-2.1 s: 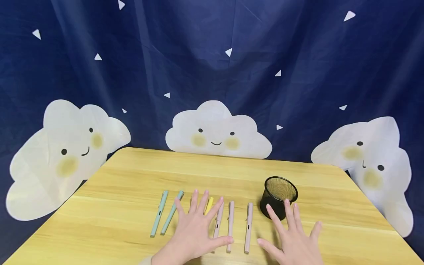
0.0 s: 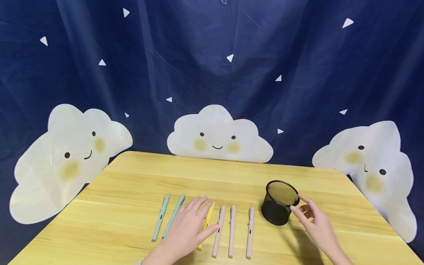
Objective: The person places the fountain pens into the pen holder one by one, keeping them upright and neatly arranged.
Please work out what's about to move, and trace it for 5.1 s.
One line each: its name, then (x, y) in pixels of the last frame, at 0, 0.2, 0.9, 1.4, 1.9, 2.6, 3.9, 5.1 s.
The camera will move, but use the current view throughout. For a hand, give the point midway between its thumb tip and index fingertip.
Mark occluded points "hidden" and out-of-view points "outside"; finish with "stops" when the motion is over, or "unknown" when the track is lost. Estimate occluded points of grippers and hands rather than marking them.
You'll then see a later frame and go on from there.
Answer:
left hand: (215, 214) (214, 214) (206, 214) (198, 211) (193, 207) (184, 205) (168, 196) (164, 198)
right hand: (295, 202) (296, 201) (294, 193) stops

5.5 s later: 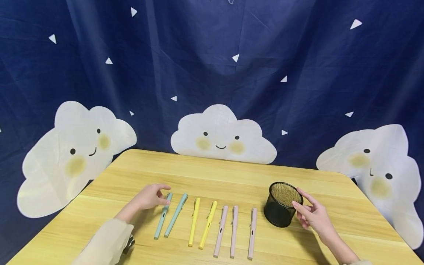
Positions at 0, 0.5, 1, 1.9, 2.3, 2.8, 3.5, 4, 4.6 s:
teal fountain pen: (163, 216) (163, 216) (162, 215) (160, 213) (159, 212) (158, 209) (161, 203) (167, 199) (172, 198)
left hand: (168, 197) (168, 200) (169, 201) (168, 202) (168, 202) (165, 198) (167, 189) (173, 185) (178, 182)

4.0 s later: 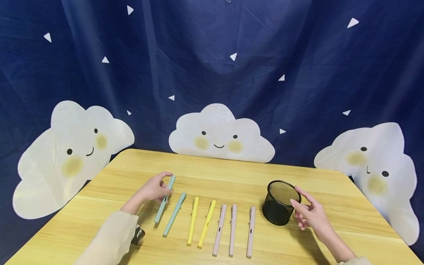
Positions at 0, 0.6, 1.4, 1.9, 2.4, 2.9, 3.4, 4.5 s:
teal fountain pen: (165, 199) (171, 198) (180, 198) (184, 197) (191, 194) (197, 192) (200, 192) (211, 192)
left hand: (171, 185) (177, 182) (187, 182) (193, 182) (199, 182) (204, 183) (207, 183) (217, 182)

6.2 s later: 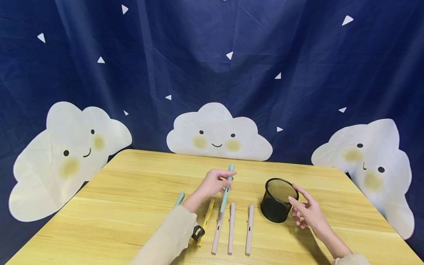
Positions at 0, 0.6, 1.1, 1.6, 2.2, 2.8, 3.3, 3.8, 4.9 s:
teal fountain pen: (227, 189) (235, 188) (240, 188) (247, 187) (254, 180) (260, 172) (263, 168) (269, 167) (270, 173)
left hand: (234, 178) (242, 177) (247, 176) (252, 175) (260, 168) (263, 159) (266, 155) (272, 154) (270, 156)

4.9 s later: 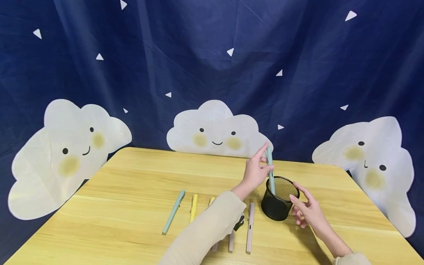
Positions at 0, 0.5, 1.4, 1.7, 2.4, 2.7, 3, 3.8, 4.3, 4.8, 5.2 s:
teal fountain pen: (271, 172) (273, 176) (274, 182) (274, 184) (274, 190) (274, 193) (274, 193) (276, 194) (281, 195) stops
left hand: (271, 155) (275, 159) (277, 165) (277, 167) (278, 172) (278, 174) (278, 174) (278, 173) (275, 173) (272, 174) (268, 174)

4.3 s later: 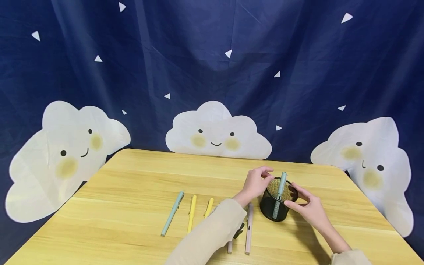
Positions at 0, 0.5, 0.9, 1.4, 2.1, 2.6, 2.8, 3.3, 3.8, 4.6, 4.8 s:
left hand: (274, 174) (271, 174) (266, 174) (263, 171) (248, 171) (236, 169) (233, 169) (225, 167) (216, 167) (199, 171) (197, 172)

